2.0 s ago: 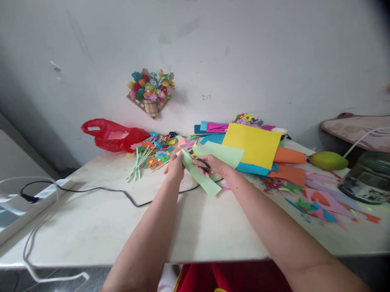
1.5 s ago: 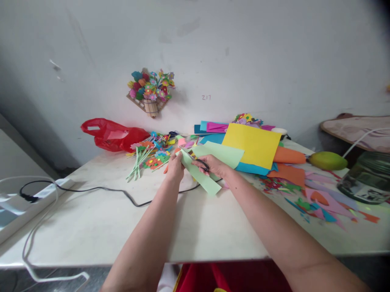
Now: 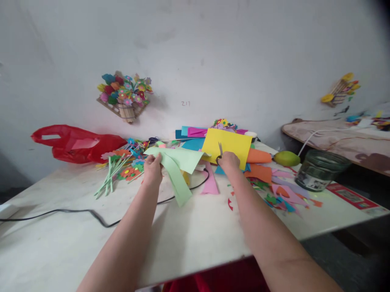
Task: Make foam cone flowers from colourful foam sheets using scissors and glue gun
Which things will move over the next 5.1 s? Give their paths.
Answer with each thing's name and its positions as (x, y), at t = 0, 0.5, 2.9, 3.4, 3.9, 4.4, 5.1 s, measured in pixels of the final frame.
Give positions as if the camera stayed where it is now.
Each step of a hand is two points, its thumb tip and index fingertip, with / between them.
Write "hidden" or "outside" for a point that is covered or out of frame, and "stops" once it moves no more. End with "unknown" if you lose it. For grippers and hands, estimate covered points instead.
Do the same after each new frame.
black-handled scissors: (221, 154) hidden (220, 164) stops
large light green sheet: (182, 157) (181, 153) (239, 147) stops
light green strip: (177, 178) (178, 175) (188, 173) (185, 173) (188, 171) stops
left hand: (163, 152)/(158, 159) (163, 148)/(158, 155) (171, 156)/(170, 157) (169, 155)/(168, 157) (182, 158)/(178, 164) (182, 159)/(178, 165) (185, 159)/(182, 166)
right hand: (219, 159)/(222, 158) (205, 145)/(202, 151) (228, 151)/(223, 154) (183, 171)/(185, 172) (186, 166)/(194, 170) (188, 164)/(187, 162) (187, 162)/(191, 168)

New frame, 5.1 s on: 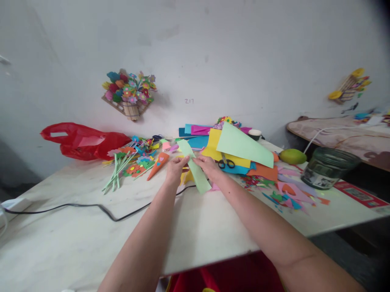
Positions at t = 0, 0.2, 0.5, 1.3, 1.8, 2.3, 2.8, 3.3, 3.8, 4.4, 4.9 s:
light green strip: (194, 165) (196, 168) (195, 160) (193, 162) (193, 159) (191, 164) (192, 162) (193, 160) (188, 158) (183, 159) (174, 156)
left hand: (190, 156)/(187, 163) (191, 158)/(192, 160) (192, 162)/(196, 157) (189, 160)/(189, 155) (191, 157)/(188, 161) (183, 155)/(179, 160) (190, 157)/(189, 160) (195, 160)/(193, 157) (188, 156)/(183, 158) (182, 154)/(180, 154) (175, 152)/(175, 150)

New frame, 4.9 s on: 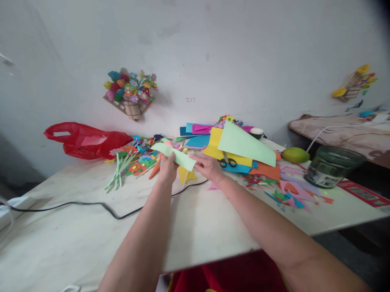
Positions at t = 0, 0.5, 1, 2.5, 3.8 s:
light green strip: (175, 155) (182, 150) (193, 156) stops

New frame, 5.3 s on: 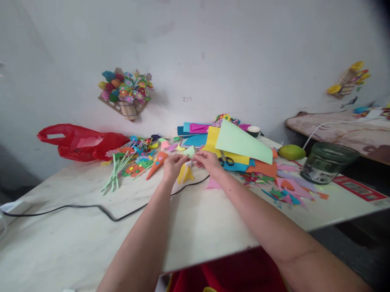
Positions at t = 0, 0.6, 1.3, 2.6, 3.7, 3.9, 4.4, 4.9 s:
left hand: (188, 156)/(188, 159) (191, 156)/(190, 160) (190, 156)/(186, 160) (188, 156)/(178, 155) (192, 156)/(189, 163) (191, 155)/(188, 165) (194, 156)/(189, 165) (192, 156)/(189, 162)
right hand: (193, 155)/(194, 156) (194, 155)/(195, 158) (193, 156)/(196, 160) (193, 156)/(199, 155) (191, 155)/(196, 162) (193, 155)/(197, 162) (193, 156)/(198, 163) (206, 151)/(207, 157)

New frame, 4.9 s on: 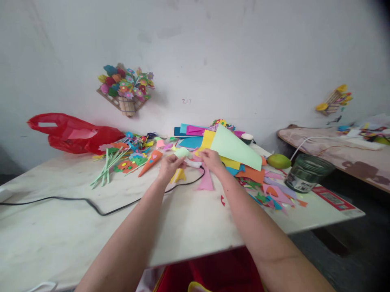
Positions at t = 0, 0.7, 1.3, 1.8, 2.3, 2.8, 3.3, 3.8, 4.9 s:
black-handled scissors: (212, 160) (209, 156) (186, 162) stops
light green strip: (180, 152) (164, 152) (167, 152) stops
left hand: (186, 157)/(182, 162) (172, 152)/(168, 157) (174, 155)/(169, 158) (176, 155)/(172, 157) stops
right hand: (200, 154)/(200, 159) (213, 162)/(213, 159) (181, 163)/(185, 167) stops

